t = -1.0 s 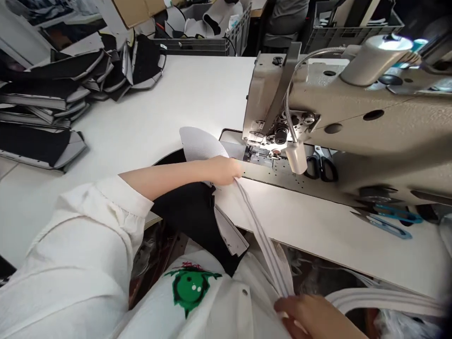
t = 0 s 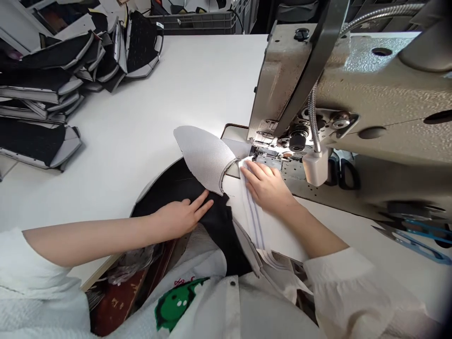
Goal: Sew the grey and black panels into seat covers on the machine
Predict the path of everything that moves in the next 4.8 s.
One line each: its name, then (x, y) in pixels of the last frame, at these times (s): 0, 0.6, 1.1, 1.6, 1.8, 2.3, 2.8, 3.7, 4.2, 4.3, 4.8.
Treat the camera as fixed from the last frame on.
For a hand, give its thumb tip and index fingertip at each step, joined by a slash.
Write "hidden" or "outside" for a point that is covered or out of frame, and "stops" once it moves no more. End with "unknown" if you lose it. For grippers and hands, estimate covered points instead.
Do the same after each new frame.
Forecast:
black panel with grey flaps: (201, 202) (254, 235) (255, 231) (255, 232) (253, 231) (256, 227) (258, 229) (262, 219) (263, 213) (260, 209) (244, 199)
long white fabric strip: (253, 218) (252, 177) (251, 177) (252, 175) (253, 173) (251, 172) (249, 166) (257, 169) stops
left hand: (194, 219)/(211, 203) (227, 194)/(246, 175) (239, 190)/(245, 174) (239, 178)/(243, 167) (239, 178)/(244, 168) (239, 178)/(243, 168) (241, 177)/(246, 165) (244, 191)/(249, 175) (244, 182)/(249, 172) (243, 174)/(248, 167) (237, 175)/(250, 171)
right hand: (248, 182)/(242, 169) (262, 182)/(252, 168) (259, 181)/(250, 166) (262, 178)/(251, 170) (262, 181)/(254, 172) (258, 183)/(248, 173) (256, 183)/(246, 171) (265, 176)/(258, 166) (265, 176)/(253, 166) (265, 173)/(253, 163) (262, 173)/(259, 169)

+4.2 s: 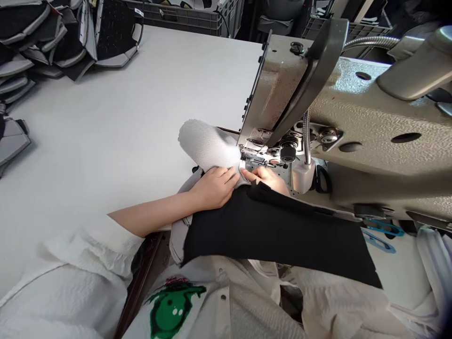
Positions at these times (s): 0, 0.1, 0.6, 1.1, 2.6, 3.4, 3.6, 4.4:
black panel with grey flaps: (251, 218) (248, 214) (232, 205) (231, 202) (225, 187) (192, 231) (186, 242) (177, 224)
long white fabric strip: (243, 171) (242, 170) (243, 173) (243, 169) hidden (245, 223) (247, 242) (248, 251)
black-handled scissors: (321, 177) (321, 177) (321, 177) (321, 177) (321, 177) (307, 186) (303, 188) (241, 212)
left hand: (232, 187)/(237, 177) (231, 180)/(236, 172) (225, 180)/(238, 175) (227, 171)/(237, 170) (216, 177)/(222, 158) (222, 200)/(218, 195) (215, 205)/(212, 202) (212, 197)/(207, 193)

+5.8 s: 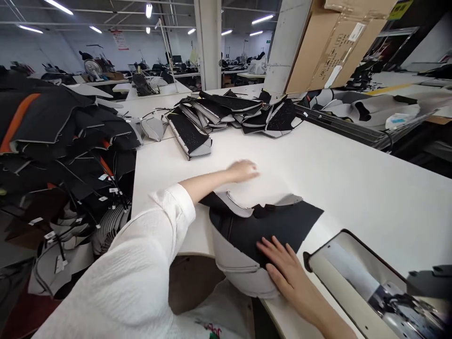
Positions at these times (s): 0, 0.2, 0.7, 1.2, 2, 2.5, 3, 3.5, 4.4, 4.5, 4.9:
black panel with grey flaps: (261, 231) (281, 266) (272, 280) (272, 299) (263, 336) outside outside outside outside outside outside
quilted black panel with orange stripe: (189, 132) (186, 133) (194, 134) (208, 136) (274, 199) (223, 216) (243, 219) (245, 228) stops
left hand: (255, 179)/(248, 175) (198, 156)/(191, 146) unknown
right hand: (272, 272)/(262, 249) (284, 258)/(284, 264) (287, 257)/(288, 236) (292, 284)/(296, 257) (289, 288)/(289, 272) (305, 293)/(289, 283) outside outside outside outside outside

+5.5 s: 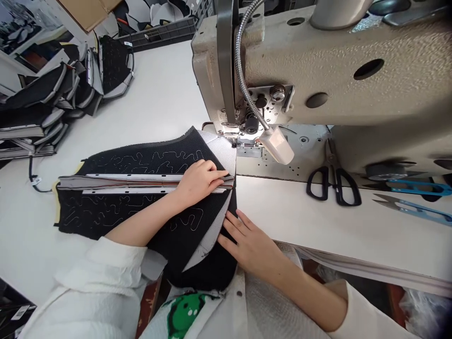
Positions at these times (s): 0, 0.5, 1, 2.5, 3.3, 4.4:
black panel with grey flaps: (213, 270) (210, 242) (210, 225) (202, 226) (209, 228) (205, 211)
quilted black panel with orange stripe: (150, 186) (155, 165) (154, 155) (145, 157) (150, 158) (158, 148)
left hand: (221, 178)/(227, 173) (225, 156)/(231, 156) (230, 156)/(233, 148) (228, 157)/(236, 152) (240, 178)/(231, 152) (225, 166)/(233, 147)
right hand: (228, 242)/(215, 231) (230, 215)/(217, 203) (237, 201)/(223, 194) (246, 156)/(240, 152) (246, 166)/(236, 162) (234, 196)/(220, 185)

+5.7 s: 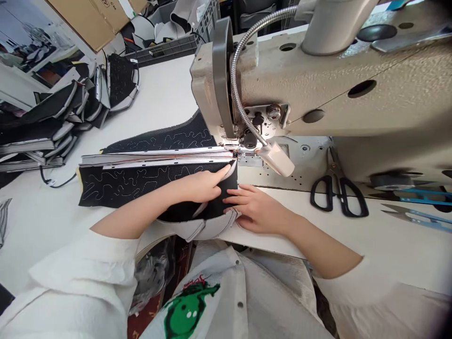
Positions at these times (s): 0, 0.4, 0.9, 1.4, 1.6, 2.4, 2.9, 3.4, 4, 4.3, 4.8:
black panel with grey flaps: (208, 218) (206, 209) (199, 211) (201, 209) (202, 201) (231, 176) (234, 170) (230, 169) (180, 94) (181, 88) (181, 91)
quilted black panel with orange stripe: (161, 160) (162, 162) (164, 158) (167, 156) (167, 153) (164, 143) (164, 150) (156, 152) (162, 162) (162, 162) (160, 165)
left hand: (216, 190)/(228, 166) (225, 177)/(236, 160) (210, 185)/(229, 169) (215, 182)/(232, 171) (219, 179)/(232, 164) (214, 172)/(230, 166) (223, 168)/(234, 162) (205, 171)/(221, 169) (216, 169)/(233, 166) (217, 160)/(233, 158) (217, 160)/(232, 158)
right hand: (238, 216)/(225, 213) (234, 202)/(220, 197) (214, 234)/(204, 216) (216, 214)/(206, 202) (220, 207)/(211, 193) (211, 209)/(213, 184) (204, 202)/(213, 177) (212, 202)/(210, 187) (203, 203)/(209, 181) (208, 197)/(206, 184) (209, 194)/(206, 189)

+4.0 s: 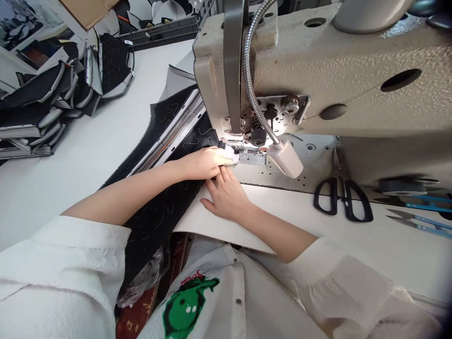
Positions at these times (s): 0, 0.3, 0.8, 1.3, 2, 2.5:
black panel with grey flaps: (180, 80) (181, 73) (181, 76) (179, 74) (137, 110) (142, 120)
quilted black panel with orange stripe: (159, 155) (159, 155) (156, 158) (151, 166) (112, 200) (115, 196)
left hand: (217, 165)/(234, 163) (218, 156)/(235, 154) (218, 156)/(234, 154) (223, 153)/(228, 153) (125, 157)/(121, 140) (93, 155)/(83, 159)
right hand: (201, 201)/(208, 178) (207, 194)/(205, 180) (209, 191)/(205, 186) (207, 208)/(199, 207) (190, 185)/(187, 180) (195, 182)/(186, 177)

